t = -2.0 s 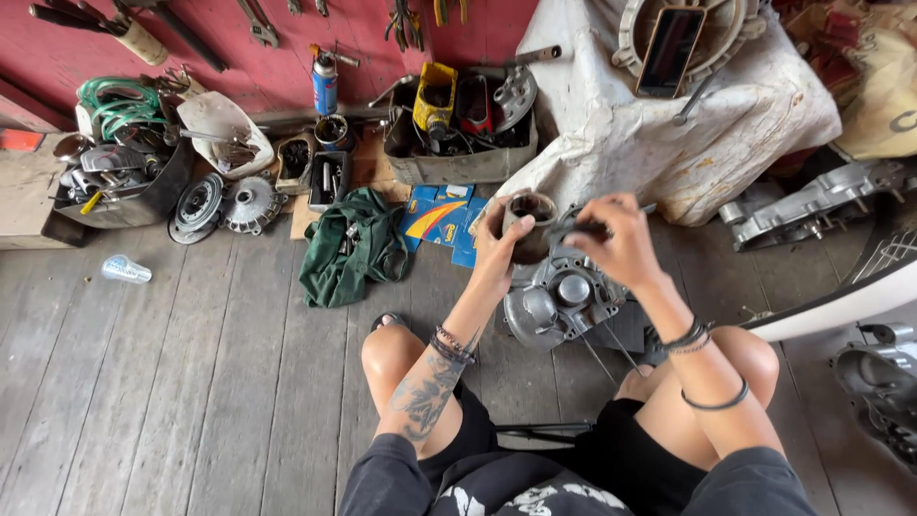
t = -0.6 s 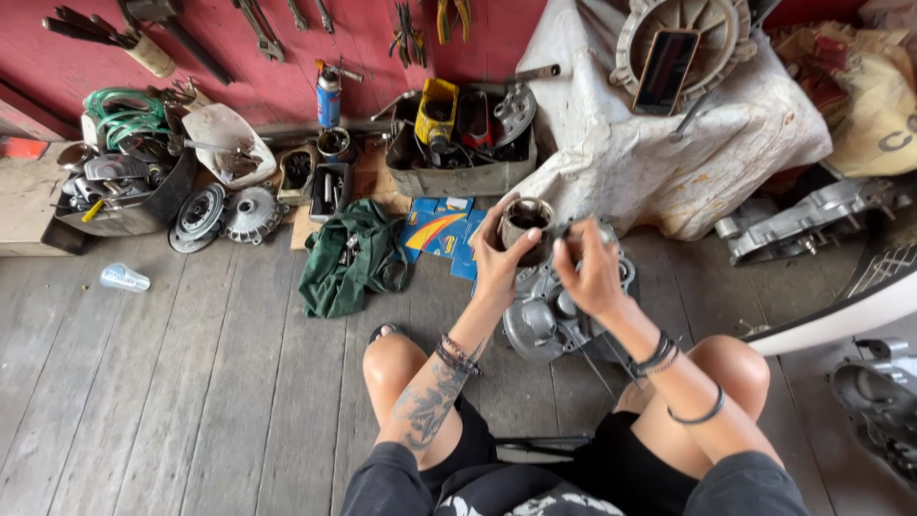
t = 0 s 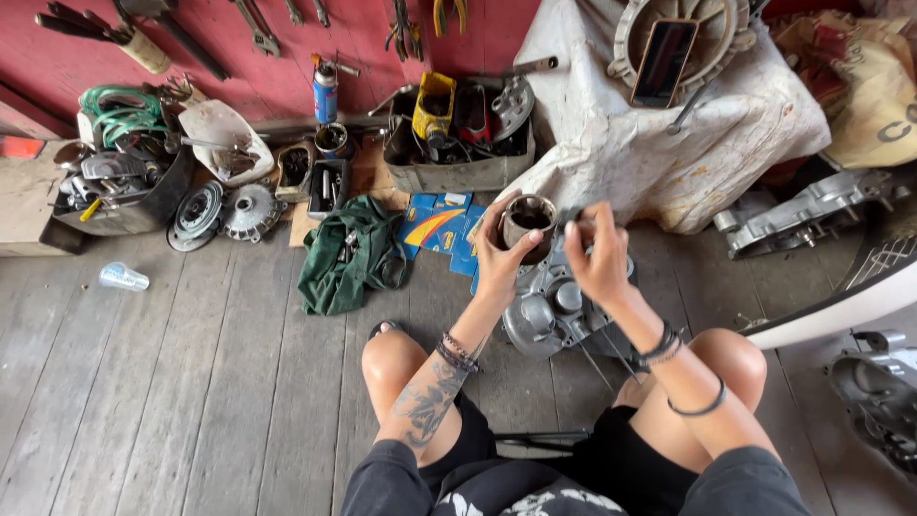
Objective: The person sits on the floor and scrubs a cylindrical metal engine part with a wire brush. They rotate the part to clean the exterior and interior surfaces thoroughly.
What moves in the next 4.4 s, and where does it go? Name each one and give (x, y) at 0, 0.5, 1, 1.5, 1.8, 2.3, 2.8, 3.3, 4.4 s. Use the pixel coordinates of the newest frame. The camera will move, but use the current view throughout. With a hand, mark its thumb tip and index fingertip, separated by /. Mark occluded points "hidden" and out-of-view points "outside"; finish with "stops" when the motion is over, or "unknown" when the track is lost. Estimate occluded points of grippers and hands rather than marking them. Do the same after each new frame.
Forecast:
dark-handled wire brush: (585, 241) (576, 248) (570, 257) (571, 253) (586, 237) (603, 224) (602, 232) (601, 229) (617, 212)
left hand: (540, 229)/(512, 188) (537, 226)/(514, 195) (532, 226)/(511, 199) (532, 222)/(514, 199) (509, 211)/(516, 190) (528, 223)/(520, 190) stops
right hand: (570, 226)/(574, 225) (560, 233)/(564, 230) (554, 242)/(560, 237) (555, 240)/(562, 237) (571, 228)/(575, 224) (572, 241)/(583, 225) (565, 247)/(577, 231) (558, 250)/(571, 236) (570, 235)/(583, 222)

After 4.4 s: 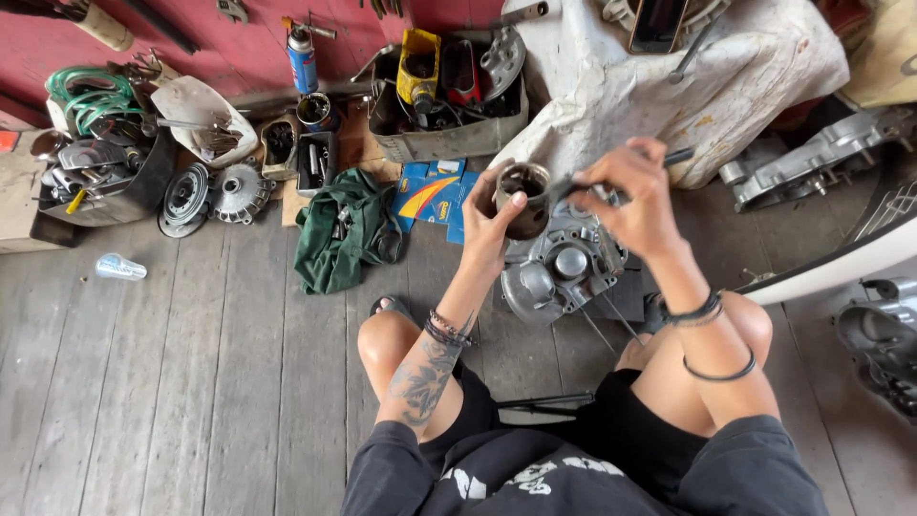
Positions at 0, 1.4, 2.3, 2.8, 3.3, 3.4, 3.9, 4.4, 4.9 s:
dark-handled wire brush: (613, 175) (578, 208) (599, 194) (600, 194) (595, 201) (597, 205) (570, 236) (578, 217) (574, 223)
left hand: (525, 193)/(508, 160) (511, 184)/(497, 154) (512, 182)/(495, 153) (512, 183)/(494, 155) (517, 187)/(510, 159) (527, 193)/(521, 164) (532, 194)/(509, 158) (501, 163)/(499, 166) (525, 186)/(514, 166)
right hand: (563, 203)/(577, 188) (539, 229)/(550, 214) (547, 217)/(558, 204) (545, 222)/(556, 211) (542, 229)/(552, 218) (550, 223)/(561, 213) (541, 238)/(546, 226) (555, 214)/(562, 206) (549, 216)/(559, 220)

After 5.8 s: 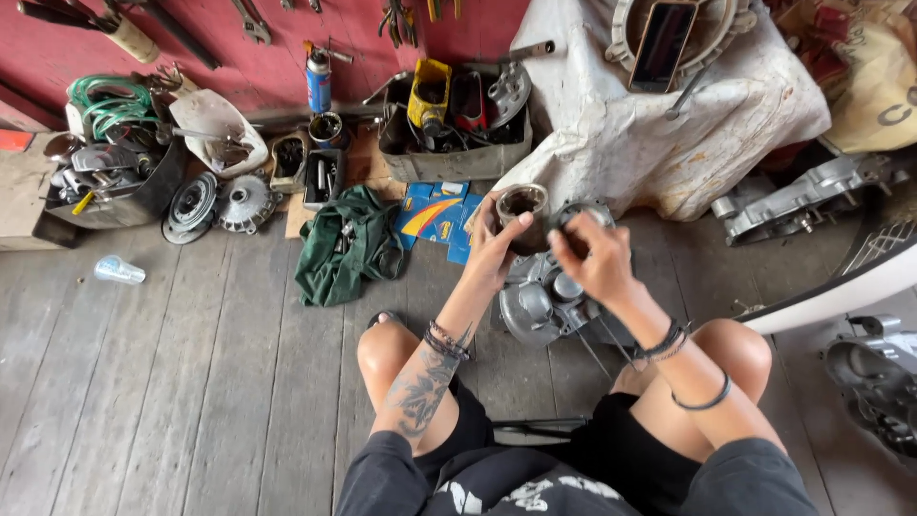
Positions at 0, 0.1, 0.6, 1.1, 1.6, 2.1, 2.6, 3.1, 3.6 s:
dark-handled wire brush: (576, 245) (575, 244) (576, 243) (580, 236) (569, 243) (564, 255) (558, 280) stops
left hand: (532, 216)/(517, 198) (535, 216)/(519, 198) (536, 218)/(519, 198) (534, 217)/(516, 200) (533, 217)/(510, 193) (532, 220)/(496, 189) stops

